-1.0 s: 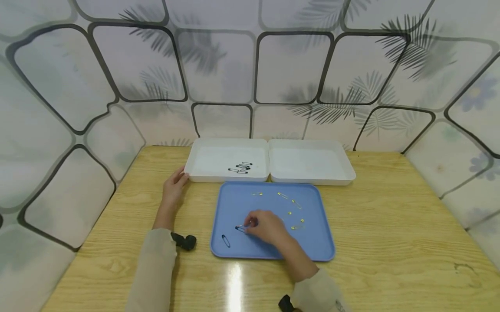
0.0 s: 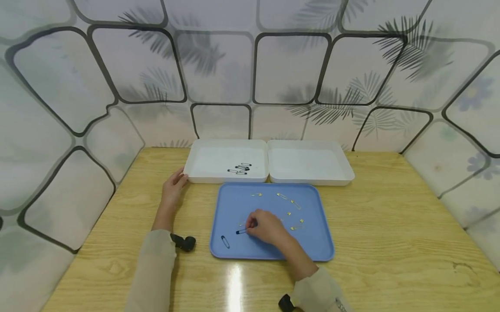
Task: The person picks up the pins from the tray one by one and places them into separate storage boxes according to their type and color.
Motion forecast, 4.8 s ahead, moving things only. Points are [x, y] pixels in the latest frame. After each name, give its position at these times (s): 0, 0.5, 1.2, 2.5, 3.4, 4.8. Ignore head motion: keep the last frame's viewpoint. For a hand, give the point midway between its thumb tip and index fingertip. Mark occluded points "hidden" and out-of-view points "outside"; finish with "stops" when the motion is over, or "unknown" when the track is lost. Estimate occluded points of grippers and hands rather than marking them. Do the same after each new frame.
black safety pin: [241, 231] [242, 232] [242, 228] [248, 169] [241, 157] [239, 169]
right hand: [248, 230] [248, 230] [246, 228] [251, 169] [242, 158] [239, 169]

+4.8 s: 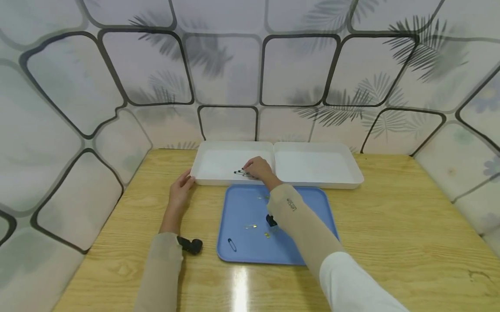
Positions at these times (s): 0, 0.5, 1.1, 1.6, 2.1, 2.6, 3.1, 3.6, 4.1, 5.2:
black safety pin: [232, 244] [232, 244] [232, 244] [232, 244] [232, 244] [231, 241] [233, 236] [232, 237] [232, 238] [234, 233]
right hand: [245, 169] [241, 163] [229, 193] [232, 221] [232, 231] [230, 241] [237, 235] [238, 237] [236, 237] [238, 232]

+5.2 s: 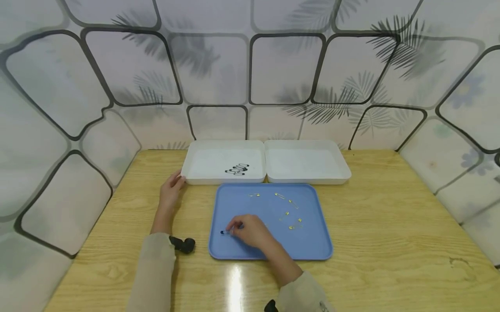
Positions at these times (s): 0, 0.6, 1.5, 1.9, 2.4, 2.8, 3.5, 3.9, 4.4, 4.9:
black safety pin: [226, 232] [230, 220] [243, 174] [239, 159] [237, 166] [236, 169] hidden hidden hidden hidden
left hand: [183, 173] [183, 173] [183, 174] [182, 174] [182, 174] [182, 174] [183, 173] [182, 173] [179, 170] [201, 176]
right hand: [230, 231] [234, 218] [246, 174] [242, 159] [239, 164] [238, 168] [241, 161] [256, 158] [306, 178] [349, 166]

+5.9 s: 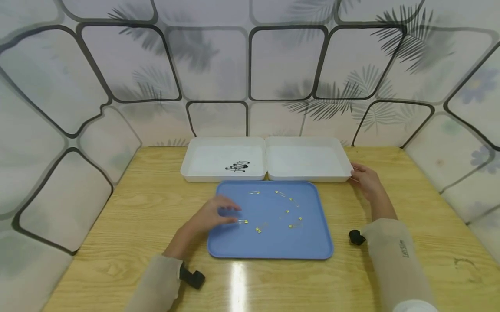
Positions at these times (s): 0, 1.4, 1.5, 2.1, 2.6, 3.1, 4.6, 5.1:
gold safety pin: [243, 222] [244, 222] [243, 222] [244, 221] [243, 223] [242, 223] [250, 205] [257, 185]
left hand: [239, 215] [240, 222] [240, 221] [239, 222] [238, 222] [241, 222] [248, 204] [255, 185]

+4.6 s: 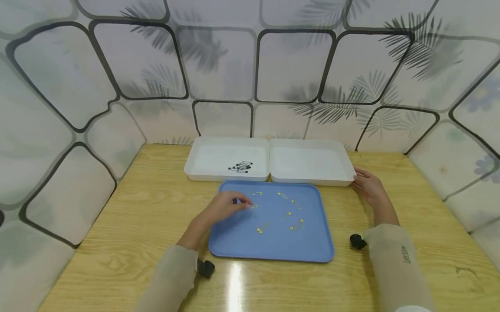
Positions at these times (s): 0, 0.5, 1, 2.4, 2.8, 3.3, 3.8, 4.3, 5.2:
gold safety pin: [253, 205] [261, 187] [273, 167] [293, 169] [294, 174] stops
left hand: [251, 205] [259, 186] [270, 166] [294, 167] [294, 169] [296, 162] [290, 182] [274, 213] [263, 225]

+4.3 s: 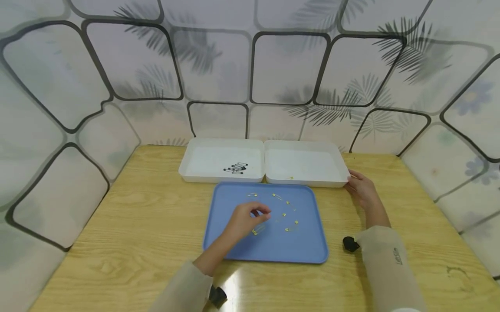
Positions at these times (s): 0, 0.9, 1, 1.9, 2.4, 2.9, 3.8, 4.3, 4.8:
gold safety pin: [256, 230] [256, 228] [256, 227] [256, 222] [256, 220] [257, 221] [255, 220] [258, 220] [265, 210]
left hand: [270, 214] [258, 227] [256, 225] [251, 223] [252, 222] [251, 221] [251, 220] [255, 219] [262, 209]

